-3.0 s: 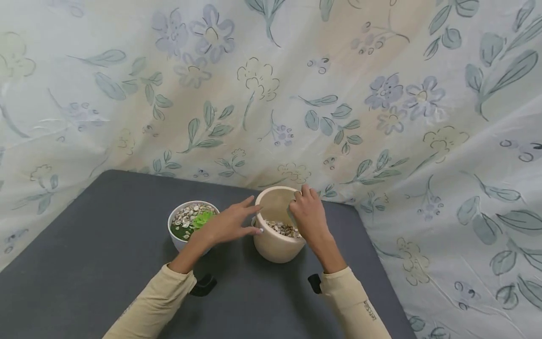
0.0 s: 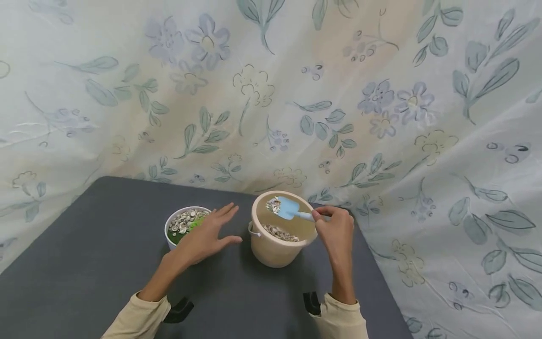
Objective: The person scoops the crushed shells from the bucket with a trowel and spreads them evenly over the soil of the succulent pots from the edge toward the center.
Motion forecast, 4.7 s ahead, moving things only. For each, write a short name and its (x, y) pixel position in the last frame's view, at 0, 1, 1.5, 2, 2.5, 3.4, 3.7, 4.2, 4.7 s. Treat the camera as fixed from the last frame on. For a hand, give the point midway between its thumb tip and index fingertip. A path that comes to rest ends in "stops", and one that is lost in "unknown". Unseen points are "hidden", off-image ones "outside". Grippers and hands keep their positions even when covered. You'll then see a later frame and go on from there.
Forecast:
light blue plastic trowel: (291, 210) (232, 209) (200, 215) (194, 213) (211, 204) (300, 214) (293, 220) (287, 224) (280, 224)
left hand: (240, 224) (185, 230) (182, 230) (180, 229) (179, 229) (205, 206) (251, 214) (264, 225) (265, 226)
right hand: (316, 212) (258, 208) (224, 214) (213, 215) (234, 209) (317, 214) (308, 220) (299, 217) (296, 226)

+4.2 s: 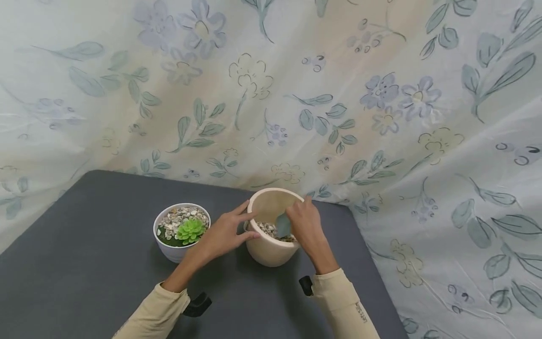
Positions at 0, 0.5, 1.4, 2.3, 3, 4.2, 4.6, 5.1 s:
light blue plastic trowel: (285, 224) (277, 225) (287, 215) (268, 206) (207, 208) (194, 210) (263, 196) (293, 222)
left hand: (261, 225) (262, 226) (260, 225) (223, 216) (162, 228) (163, 231) (163, 223) (205, 212)
right hand: (297, 217) (294, 226) (310, 220) (292, 213) (233, 211) (222, 212) (290, 209) (310, 223)

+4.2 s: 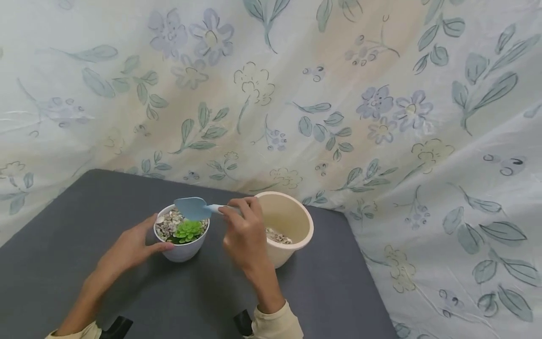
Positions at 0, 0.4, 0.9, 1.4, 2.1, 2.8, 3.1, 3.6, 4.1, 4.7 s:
light blue plastic trowel: (198, 208) (264, 196) (292, 223) (281, 227) (276, 228) (277, 225) (278, 223) (294, 218) (292, 212) (246, 207)
left hand: (164, 230) (164, 222) (207, 211) (260, 233) (261, 233) (262, 231) (261, 230) (259, 229) (243, 221) (192, 220)
right hand: (225, 211) (290, 209) (308, 224) (292, 225) (290, 227) (291, 221) (298, 217) (321, 220) (322, 216) (275, 206)

